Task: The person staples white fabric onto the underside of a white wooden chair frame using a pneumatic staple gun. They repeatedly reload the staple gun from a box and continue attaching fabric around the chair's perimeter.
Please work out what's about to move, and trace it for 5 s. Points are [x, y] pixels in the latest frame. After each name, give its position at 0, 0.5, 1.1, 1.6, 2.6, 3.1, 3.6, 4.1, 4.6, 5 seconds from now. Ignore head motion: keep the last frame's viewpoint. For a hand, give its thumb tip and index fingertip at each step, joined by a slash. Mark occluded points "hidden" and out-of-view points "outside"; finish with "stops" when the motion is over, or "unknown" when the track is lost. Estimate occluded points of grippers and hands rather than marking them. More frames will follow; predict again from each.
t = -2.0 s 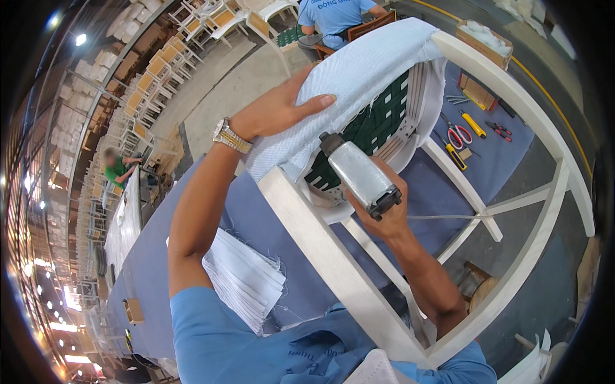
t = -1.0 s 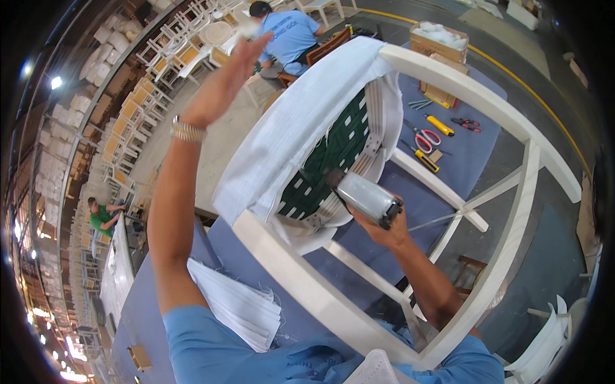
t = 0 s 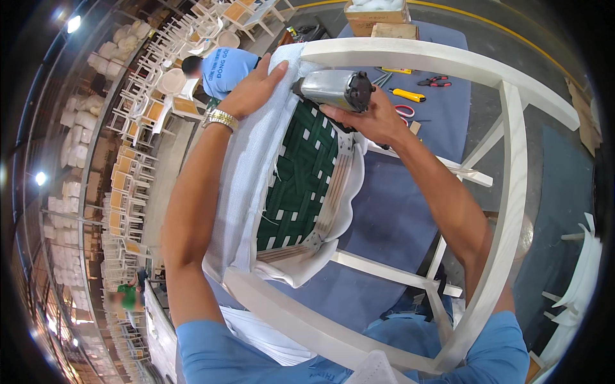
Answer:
silver pneumatic staple gun: [333, 91] [329, 87] [325, 91] [347, 98] [324, 105] [322, 111] [322, 119] [345, 107] [326, 114] [324, 126]
left hand: [282, 64]/[265, 58] [289, 65]/[264, 54] [290, 66]/[264, 55] [212, 74]/[228, 79] [284, 113]/[256, 70] [283, 121]/[257, 68] [282, 127]/[261, 68] [202, 84]/[216, 70] [247, 110]/[244, 99] [274, 140]/[240, 95]
right hand: [324, 114]/[326, 98] [320, 111]/[320, 94] [316, 116]/[317, 97] [330, 119]/[333, 103] [317, 128]/[317, 104] [315, 133]/[316, 110] [315, 142]/[316, 122] [329, 129]/[333, 116] [318, 136]/[320, 115] [315, 149]/[319, 134]

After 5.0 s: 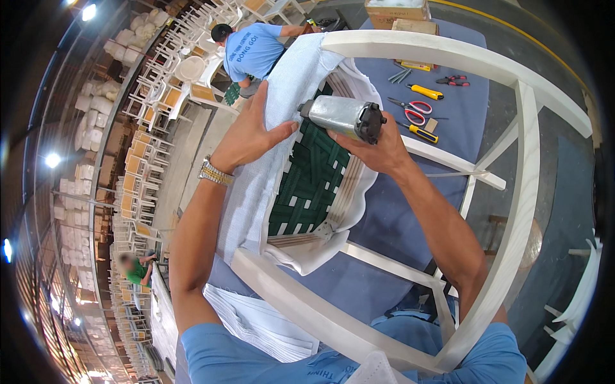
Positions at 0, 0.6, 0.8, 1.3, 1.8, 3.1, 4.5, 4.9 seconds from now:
silver pneumatic staple gun: [343, 117] [335, 125] [334, 122] [335, 125] [330, 131] [331, 139] [360, 151] [329, 162]
left hand: [293, 128]/[261, 83] [291, 127]/[263, 83] [290, 125]/[263, 83] [291, 130]/[265, 83] [287, 136]/[265, 83] [284, 140]/[262, 87] [255, 96]/[268, 94] [287, 122]/[262, 92]
right hand: [333, 138]/[337, 124] [327, 146]/[335, 132] [326, 144]/[333, 130] [324, 147]/[331, 134] [322, 155]/[324, 131] [321, 162]/[327, 146] [347, 173]/[349, 145] [321, 185]/[322, 156]

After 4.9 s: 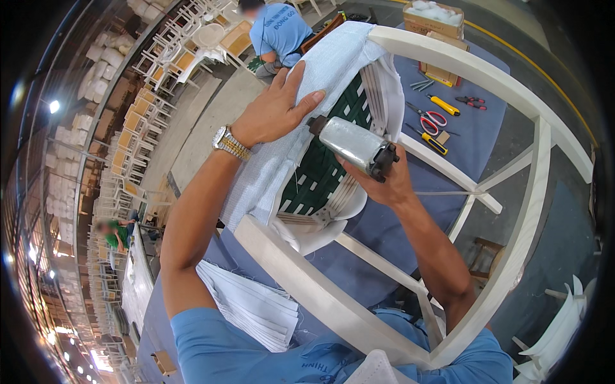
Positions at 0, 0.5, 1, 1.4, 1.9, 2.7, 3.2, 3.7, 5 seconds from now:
white wooden chair with fabric-covered seat: [351, 173] [351, 173] [351, 173] [351, 173] [351, 173] [351, 173] [351, 173] [386, 194] [393, 191]
silver pneumatic staple gun: [354, 146] [350, 147] [395, 155] [408, 187] [404, 203] [401, 207] [390, 221] [501, 257] [485, 237]
left hand: [320, 98]/[297, 65] [319, 98]/[297, 64] [336, 194]/[339, 131] [231, 94]/[240, 71] [277, 179]/[286, 120] [253, 96]/[261, 72] [356, 362]/[398, 291] [395, 303]/[392, 277] [383, 295]/[375, 275]
right hand: [340, 167]/[348, 139] [338, 168]/[345, 138] [378, 165]/[381, 148] [396, 201]/[401, 188] [394, 215]/[397, 204] [394, 222]/[396, 210] [398, 234]/[392, 216] [501, 269]/[503, 252] [484, 252]/[484, 242]

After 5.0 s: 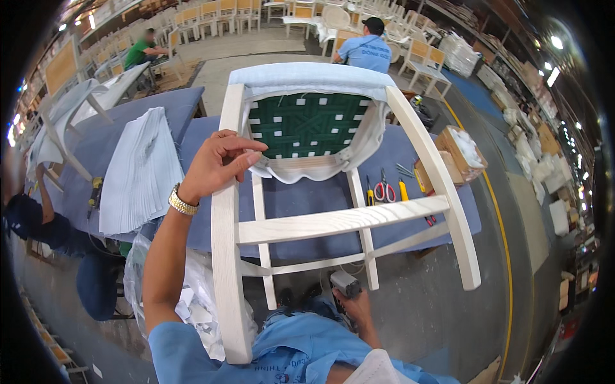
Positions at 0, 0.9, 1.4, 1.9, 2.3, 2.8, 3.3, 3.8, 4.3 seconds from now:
silver pneumatic staple gun: [345, 284] [350, 233] [342, 219] [331, 206] [327, 119] [307, 100] [317, 170] [343, 242] [290, 167]
left hand: [255, 157]/[262, 151] [315, 67]/[304, 64] [309, 39]/[300, 45] [315, 59]/[299, 68] [318, 75]/[311, 64] [318, 74]/[311, 63] [322, 104]/[330, 73] [305, 90]/[314, 60] [283, 89]/[286, 59]
right hand: [335, 292]/[341, 288] [337, 250]/[345, 249] [331, 238]/[339, 237] [320, 227]/[325, 222] [308, 144]/[314, 134] [294, 121]/[302, 110] [306, 193]/[312, 182] [336, 269]/[339, 251] [280, 168]/[282, 170]

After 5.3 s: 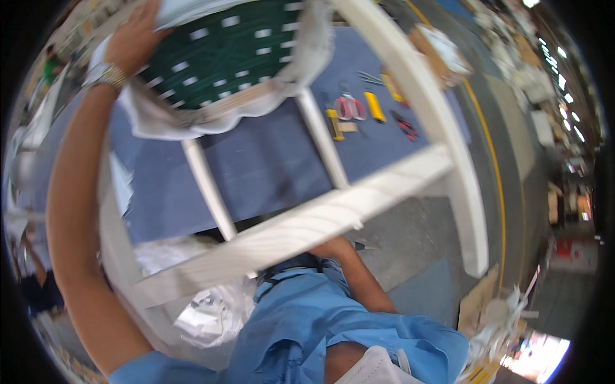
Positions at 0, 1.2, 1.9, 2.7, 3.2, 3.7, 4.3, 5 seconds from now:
white wooden chair with fabric-covered seat: [240, 101] [227, 107] [158, 146] [125, 163] [121, 161] [197, 110] [196, 101] [196, 101]
silver pneumatic staple gun: hidden [389, 131] [389, 131] hidden hidden hidden [375, 127] [359, 259]
left hand: [164, 29]/outside [483, 187]/[417, 168] unknown
right hand: [296, 242]/[298, 219] [342, 196]/[334, 198] [383, 145]/[376, 141] [192, 50]/[194, 60] [206, 47]/[205, 62] [317, 39]/[308, 42] [370, 147]/[379, 132] [351, 264]/[358, 259]

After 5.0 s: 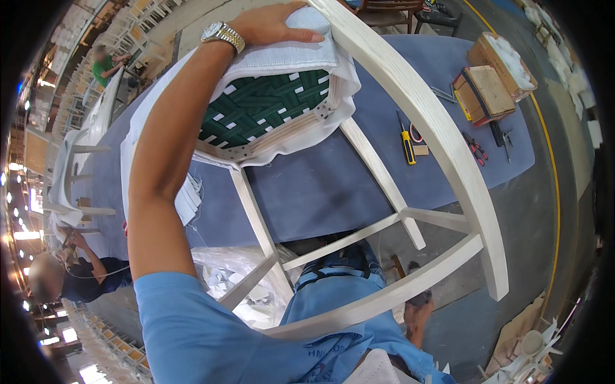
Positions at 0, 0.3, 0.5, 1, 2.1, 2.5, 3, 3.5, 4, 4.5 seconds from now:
silver pneumatic staple gun: [417, 288] [362, 189] [344, 108] [335, 70] [347, 68] [337, 76] [318, 76] [318, 78] [328, 74] [298, 86]
left hand: [314, 39]/[304, 6] [308, 47]/[291, 4] [314, 45]/[298, 3] [301, 41]/[299, 3] [298, 23]/[286, 14] [298, 51]/[283, 9] [287, 54]/[284, 8] [283, 64]/[299, 12] [281, 44]/[266, 16] [266, 62]/[262, 14]
right hand: [409, 289]/[416, 285] [351, 205]/[366, 185] [326, 127]/[346, 104] [317, 89]/[328, 75] [329, 80]/[336, 76] [317, 92]/[324, 81] [301, 91]/[310, 82] [300, 95]/[307, 88] [310, 90]/[312, 78] [281, 105]/[294, 89]

